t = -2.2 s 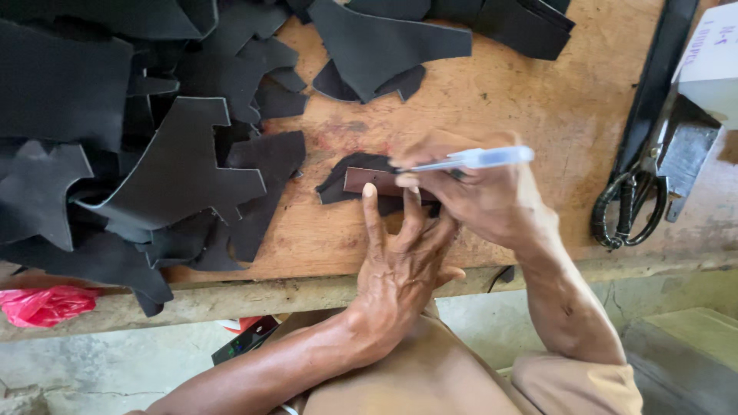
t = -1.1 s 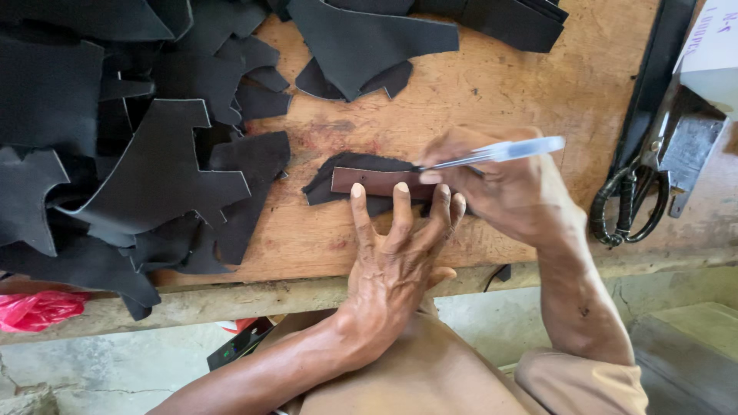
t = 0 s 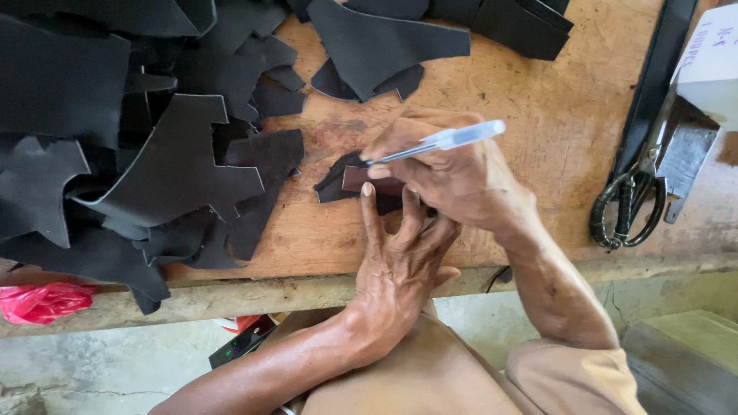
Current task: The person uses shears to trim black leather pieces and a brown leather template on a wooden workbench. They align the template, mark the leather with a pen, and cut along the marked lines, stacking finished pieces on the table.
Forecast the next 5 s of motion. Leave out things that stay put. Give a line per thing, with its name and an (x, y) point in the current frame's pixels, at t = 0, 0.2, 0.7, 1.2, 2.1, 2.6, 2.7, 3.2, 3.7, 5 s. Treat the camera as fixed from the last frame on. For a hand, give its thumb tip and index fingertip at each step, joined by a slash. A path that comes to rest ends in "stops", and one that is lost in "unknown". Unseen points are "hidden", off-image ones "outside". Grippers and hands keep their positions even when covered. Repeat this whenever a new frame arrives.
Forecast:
white ballpoint pen: (436, 144) (502, 149) (515, 156) (513, 153) (550, 174) (540, 178) (550, 177) (573, 189) (557, 189) (556, 211)
left hand: (458, 271)/(459, 207) (452, 268)/(463, 201) (449, 268)/(463, 202) (445, 267)/(462, 201) (444, 267)/(462, 201) (441, 272)/(456, 201) (445, 272)/(455, 199) (441, 268)/(458, 196) (429, 259)/(444, 186) (421, 172)/(441, 173)
right hand: (385, 171)/(381, 157) (435, 175)/(432, 158) (459, 168)/(454, 161) (456, 171)/(455, 158) (479, 181)/(482, 169) (473, 183)/(478, 174) (486, 177)/(490, 163) (495, 188)/(503, 174) (495, 189)/(501, 177) (488, 204)/(505, 195)

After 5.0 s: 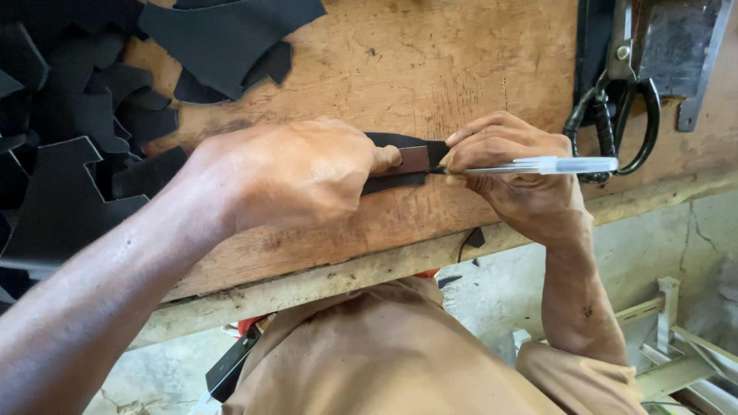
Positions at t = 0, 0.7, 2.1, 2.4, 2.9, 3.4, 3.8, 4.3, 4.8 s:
white ballpoint pen: (527, 167) (492, 194) (410, 235) (374, 250) (378, 252) (480, 268) (530, 87) (571, 110) (571, 110)
brown leather template strip: (404, 160) (404, 160) (404, 160) (404, 160) (404, 160) (404, 160) (337, 174) (303, 120) (294, 124)
black-handled shears: (620, 74) (620, 74) (620, 74) (620, 74) (620, 74) (620, 74) (620, 74) (629, 90) (613, 93)
left hand: (342, 180)/(385, 165) (354, 187)/(363, 186) (358, 180)/(384, 191) (393, 177)/(411, 186) (408, 175)/(418, 183) (391, 176)/(402, 178) (295, 191)/(312, 153) (293, 132)/(274, 78) (245, 155)/(247, 147)
right hand: (445, 183)/(458, 168) (422, 183)/(428, 174) (387, 197)/(376, 183) (359, 214)/(352, 201) (358, 221)/(347, 212) (428, 212)/(426, 201) (485, 145)/(515, 106) (568, 138)/(607, 110) (592, 162)/(628, 138)

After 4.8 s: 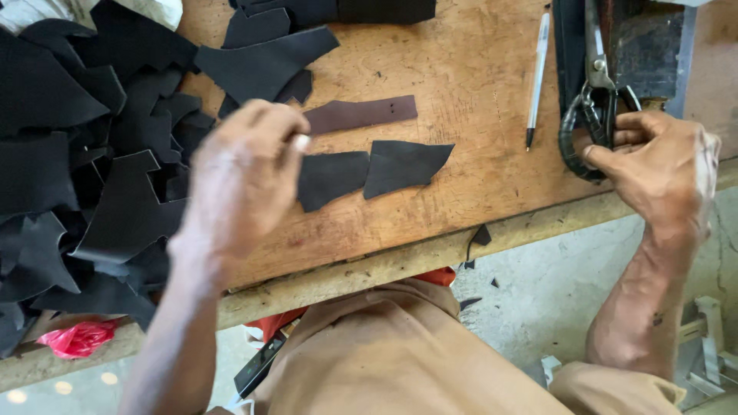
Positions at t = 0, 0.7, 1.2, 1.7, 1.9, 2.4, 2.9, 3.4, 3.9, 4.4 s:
black-handled shears: (600, 81) (620, 273) (524, 304) (512, 287) (509, 280) (531, 292) (519, 283) (500, 268) (497, 270) (491, 264)
pointed black leather piece: (404, 166) (432, 167) (448, 194) (450, 205) (455, 202) (447, 141) stops
left hand: (299, 138)/(300, 132) (423, 177)/(425, 145) (460, 181)/(464, 179) (464, 191)/(468, 185) (468, 192)/(472, 188) (462, 164)/(454, 146) (458, 163)/(459, 140) (452, 160)/(453, 143) stops
right hand: (594, 149)/(624, 126) (577, 278)/(564, 265) (483, 330)/(489, 307) (470, 306)/(478, 301) (470, 305)/(476, 308) (482, 319)/(481, 303) (467, 295)/(480, 283) (468, 289)/(477, 290) stops

